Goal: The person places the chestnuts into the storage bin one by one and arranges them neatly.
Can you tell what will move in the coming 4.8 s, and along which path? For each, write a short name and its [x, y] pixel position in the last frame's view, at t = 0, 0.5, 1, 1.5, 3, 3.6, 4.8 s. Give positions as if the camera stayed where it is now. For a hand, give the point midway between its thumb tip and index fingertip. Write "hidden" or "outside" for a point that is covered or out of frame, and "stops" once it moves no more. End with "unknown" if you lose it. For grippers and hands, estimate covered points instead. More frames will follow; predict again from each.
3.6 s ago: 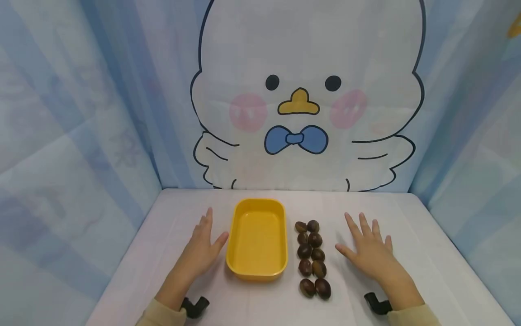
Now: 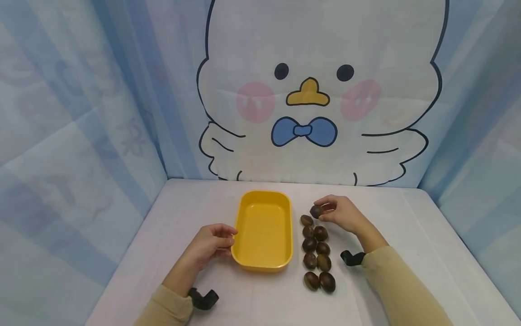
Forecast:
brown chestnut: [316, 212] [297, 204] [276, 199] [263, 201] [252, 207] stops
right hand: [317, 210] [298, 203] [277, 199] [265, 200] [253, 206] [256, 208] [279, 192]

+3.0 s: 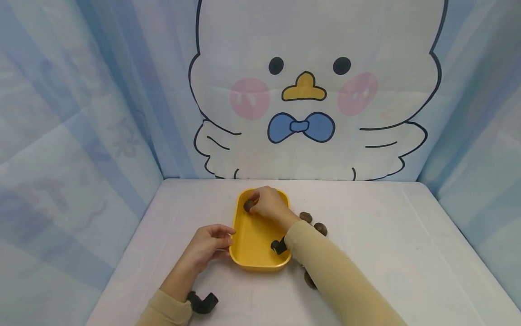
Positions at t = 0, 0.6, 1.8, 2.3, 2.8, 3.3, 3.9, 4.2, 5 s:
right hand: [251, 204] [253, 206] [276, 191] [296, 194] [307, 205] [307, 211] [305, 213] [304, 215] [310, 210]

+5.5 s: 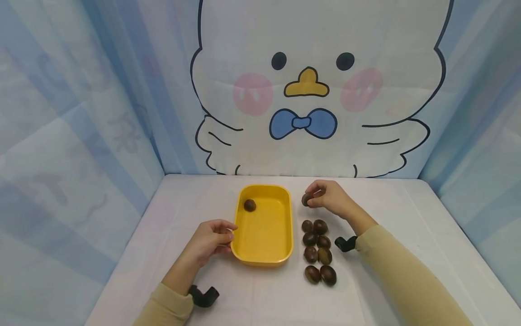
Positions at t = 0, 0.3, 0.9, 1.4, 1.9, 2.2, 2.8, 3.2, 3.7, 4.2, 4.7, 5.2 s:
brown chestnut: [307, 200] [297, 199] [275, 196] [256, 195] [252, 200] [248, 209] [248, 212] stops
right hand: [307, 198] [298, 197] [276, 195] [259, 193] [254, 199] [252, 207] [252, 210] [252, 208] [254, 204] [255, 197] [261, 192] [274, 191]

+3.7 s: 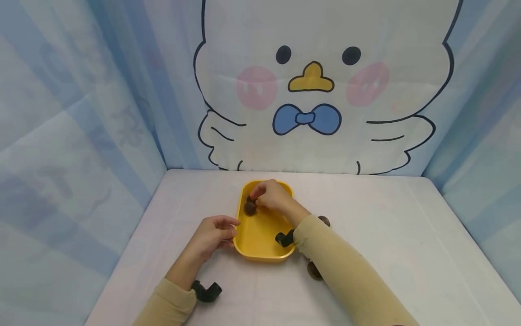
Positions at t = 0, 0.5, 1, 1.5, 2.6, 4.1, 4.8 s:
right hand: [257, 200] [258, 193] [264, 188] [277, 188] [320, 203] [323, 222] [321, 213]

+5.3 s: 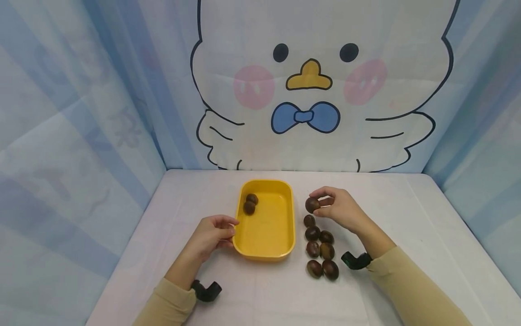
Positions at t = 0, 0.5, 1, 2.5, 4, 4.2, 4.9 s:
brown chestnut: [313, 205] [296, 201] [279, 195] [250, 211] stops
right hand: [312, 203] [296, 199] [279, 194] [253, 211] [260, 202] [262, 200] [276, 194]

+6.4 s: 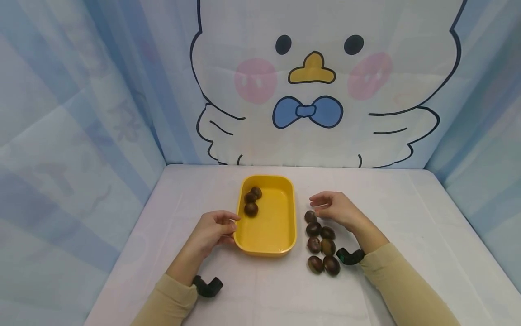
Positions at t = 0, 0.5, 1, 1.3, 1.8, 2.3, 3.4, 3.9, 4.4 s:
brown chestnut: [310, 216] [310, 217] [312, 217] [313, 215] [310, 207] [297, 204] [253, 199] [251, 209] [251, 217]
right hand: [312, 206] [310, 211] [312, 212] [313, 210] [311, 204] [298, 200] [258, 197] [255, 207] [255, 213]

